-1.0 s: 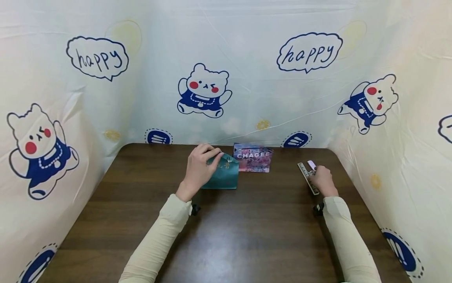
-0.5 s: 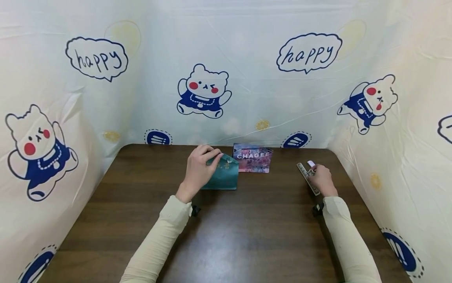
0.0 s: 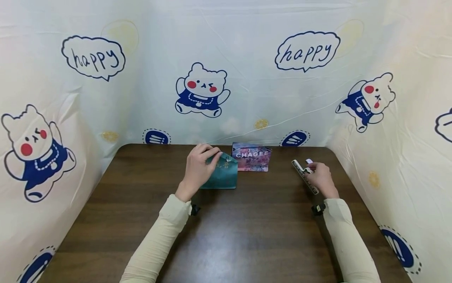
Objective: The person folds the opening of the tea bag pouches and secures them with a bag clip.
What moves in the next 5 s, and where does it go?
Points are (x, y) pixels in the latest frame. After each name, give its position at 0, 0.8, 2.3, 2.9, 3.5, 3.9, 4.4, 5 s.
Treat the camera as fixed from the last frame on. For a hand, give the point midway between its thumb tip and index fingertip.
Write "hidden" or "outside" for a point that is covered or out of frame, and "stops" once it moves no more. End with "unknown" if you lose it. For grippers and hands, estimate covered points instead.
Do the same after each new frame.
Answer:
dark patterned bag clip with white edges: (305, 176) (285, 175) (247, 161) (242, 161) (242, 160) (242, 160) (240, 160) (236, 158)
right hand: (300, 171) (280, 174) (245, 162) (239, 156) (239, 159) (240, 159) (238, 160) (235, 158)

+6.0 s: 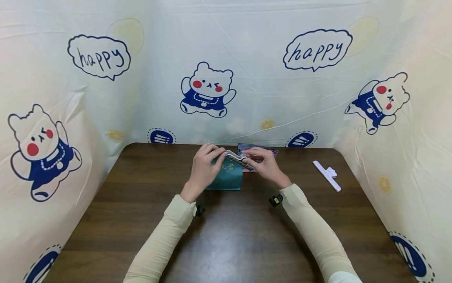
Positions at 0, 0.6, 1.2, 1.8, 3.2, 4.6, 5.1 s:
dark patterned bag clip with white edges: (239, 160) (239, 159) (236, 157) (235, 157) (230, 155) (228, 155) (226, 153)
left hand: (220, 152) (219, 150) (216, 148) (212, 151) (210, 150) (210, 156) (206, 153)
right hand: (237, 157) (235, 157) (232, 155) (233, 155) (229, 151) (218, 158) (215, 156)

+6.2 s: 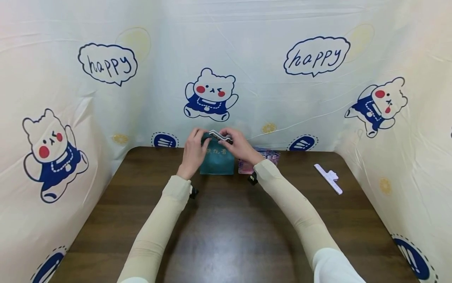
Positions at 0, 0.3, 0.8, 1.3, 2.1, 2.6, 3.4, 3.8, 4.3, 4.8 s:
left hand: (203, 136) (203, 136) (204, 137) (204, 137) (209, 135) (235, 145) (249, 150) (248, 151) (250, 153) (249, 157)
right hand: (211, 139) (211, 139) (211, 140) (211, 140) (222, 137) (244, 145) (257, 151) (261, 152) (263, 153) (263, 157)

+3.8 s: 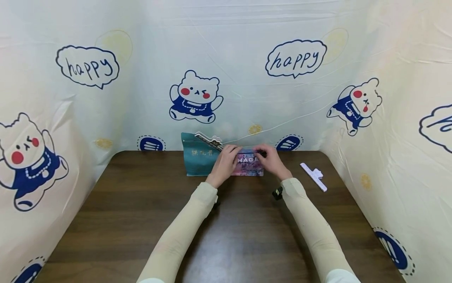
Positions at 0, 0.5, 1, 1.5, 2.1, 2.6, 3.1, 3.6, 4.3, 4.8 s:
pink and blue CHAGEE pouch: (246, 162) (247, 163) (248, 169) (233, 178) (225, 182) stops
left hand: (234, 152) (236, 153) (235, 158) (222, 167) (216, 171) (215, 172) (219, 173) (230, 174) stops
right hand: (247, 152) (249, 153) (248, 157) (234, 167) (225, 172) (232, 174) stops

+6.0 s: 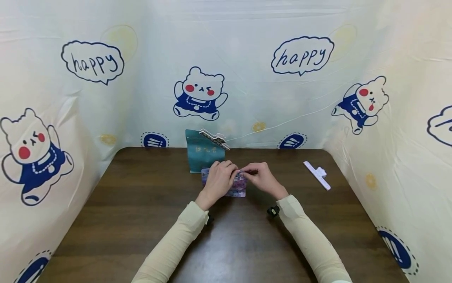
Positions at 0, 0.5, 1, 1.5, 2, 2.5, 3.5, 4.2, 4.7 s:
left hand: (232, 171) (230, 172) (222, 172) (222, 172) (224, 174) (224, 174) (218, 173) stops
right hand: (234, 173) (234, 173) (234, 174) (233, 178) (231, 180) (229, 178) stops

